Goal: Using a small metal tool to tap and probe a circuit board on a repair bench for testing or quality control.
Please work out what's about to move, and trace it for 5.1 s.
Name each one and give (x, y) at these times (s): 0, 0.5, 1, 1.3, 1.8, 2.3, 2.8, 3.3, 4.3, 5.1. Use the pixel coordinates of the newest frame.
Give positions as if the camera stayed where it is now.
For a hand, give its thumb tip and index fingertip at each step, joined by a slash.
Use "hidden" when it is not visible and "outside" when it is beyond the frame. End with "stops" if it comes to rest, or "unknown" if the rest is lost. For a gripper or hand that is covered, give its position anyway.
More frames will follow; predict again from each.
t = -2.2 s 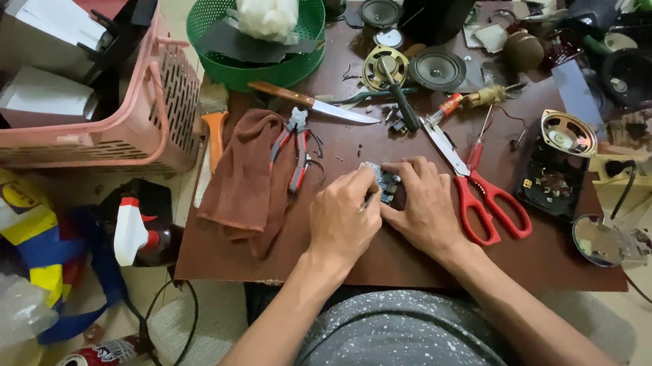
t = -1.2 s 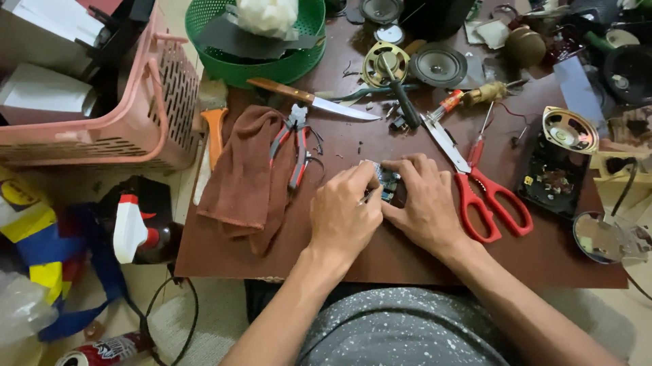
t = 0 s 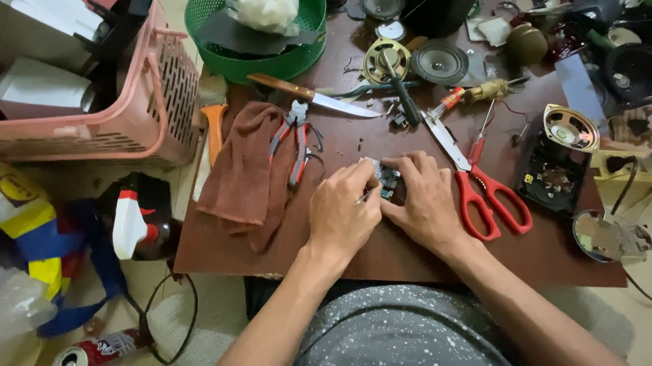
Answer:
metal tweezers: (366, 193) (356, 194) (324, 185) (331, 194) (343, 197) (360, 207) (343, 198) (355, 206) (361, 211) (360, 205)
left hand: (376, 188)/(372, 192) (378, 188)/(373, 191) (355, 176)/(341, 171) (360, 184)/(353, 186) (363, 188)/(358, 191) (375, 194)/(369, 195) (361, 185)/(353, 191) (375, 190)/(365, 199) (378, 195)/(371, 198) (379, 192)/(371, 198)
right hand: (371, 199)/(384, 162) (371, 199)/(385, 161) (362, 202)/(378, 158) (363, 199)/(381, 159) (367, 196)/(385, 162) (368, 201)/(405, 176) (375, 213)/(388, 139) (369, 205)/(390, 158) (374, 205)/(391, 171) (371, 202)/(391, 172)

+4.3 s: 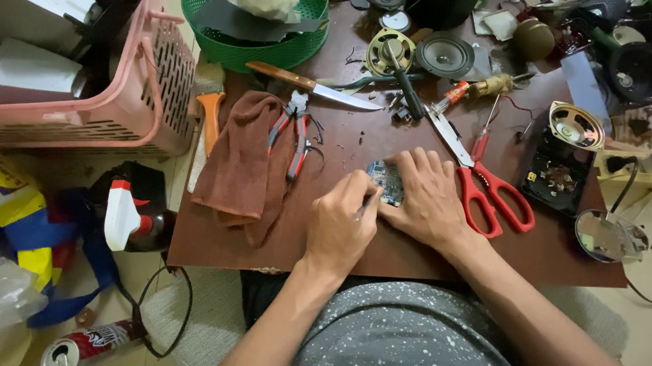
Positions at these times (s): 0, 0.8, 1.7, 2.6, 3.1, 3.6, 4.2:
metal tweezers: (363, 206) (362, 200) (362, 201) (368, 203) (348, 191) (356, 195) (352, 190)

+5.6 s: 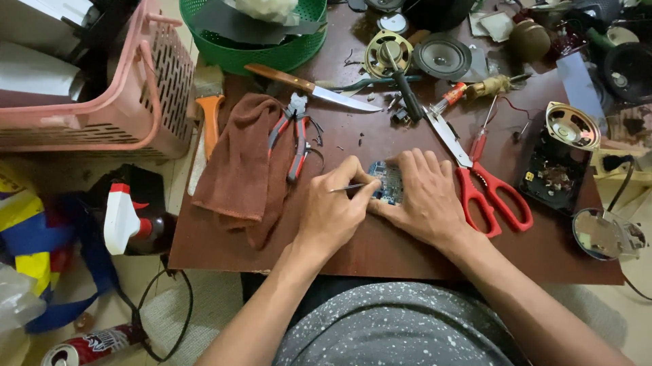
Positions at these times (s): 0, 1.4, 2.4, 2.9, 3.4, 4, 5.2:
metal tweezers: (351, 187) (357, 193) (344, 168) (342, 169) (343, 166) (343, 166) (355, 169)

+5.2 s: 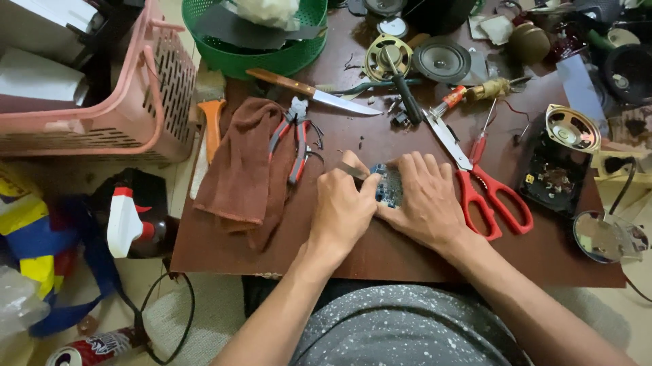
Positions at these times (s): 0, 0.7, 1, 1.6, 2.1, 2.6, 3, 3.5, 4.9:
metal tweezers: (354, 172) (354, 175) (351, 170) (348, 170) (350, 172) (351, 177) (347, 172) (354, 172) (360, 206)
left hand: (375, 177)/(367, 181) (373, 177)/(365, 182) (376, 173)/(366, 179) (374, 174)/(365, 177) (375, 175)/(366, 179) (380, 180)/(369, 185) (377, 177)/(366, 181) (376, 177)/(368, 181) (383, 198)/(376, 204)
right hand: (370, 207)/(395, 171) (373, 210)/(394, 172) (371, 209)/(393, 172) (369, 209)/(394, 172) (373, 207)/(394, 172) (370, 208)/(394, 172) (370, 206)/(395, 172) (369, 207)/(394, 172) (383, 201)/(393, 170)

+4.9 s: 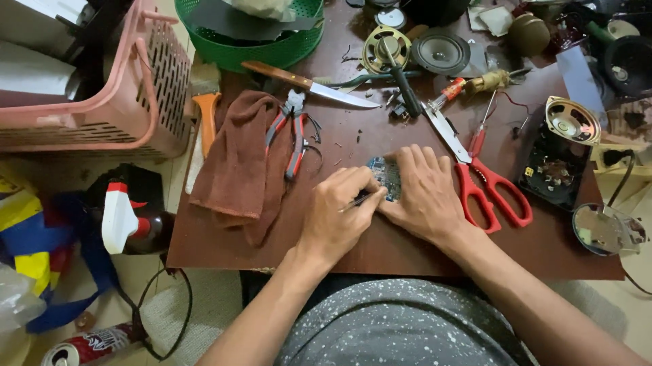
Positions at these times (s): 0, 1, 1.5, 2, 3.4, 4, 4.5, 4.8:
small blue circuit board: (385, 177) (388, 176) (381, 175) (381, 171) (380, 160) stops
metal tweezers: (359, 200) (363, 195) (336, 137) (311, 140) (322, 143) (335, 158) (336, 144) (337, 150)
left hand: (382, 192)/(375, 198) (386, 187)/(376, 191) (354, 148)/(351, 174) (324, 139)/(339, 162) (348, 154)/(346, 177) (369, 161)/(370, 167) (360, 146)/(364, 157) (365, 158)/(363, 159)
right hand: (382, 195)/(392, 164) (382, 192)/(391, 162) (364, 194)/(388, 151) (363, 188)/(382, 140) (387, 180)/(386, 173) (391, 178)/(394, 152) stops

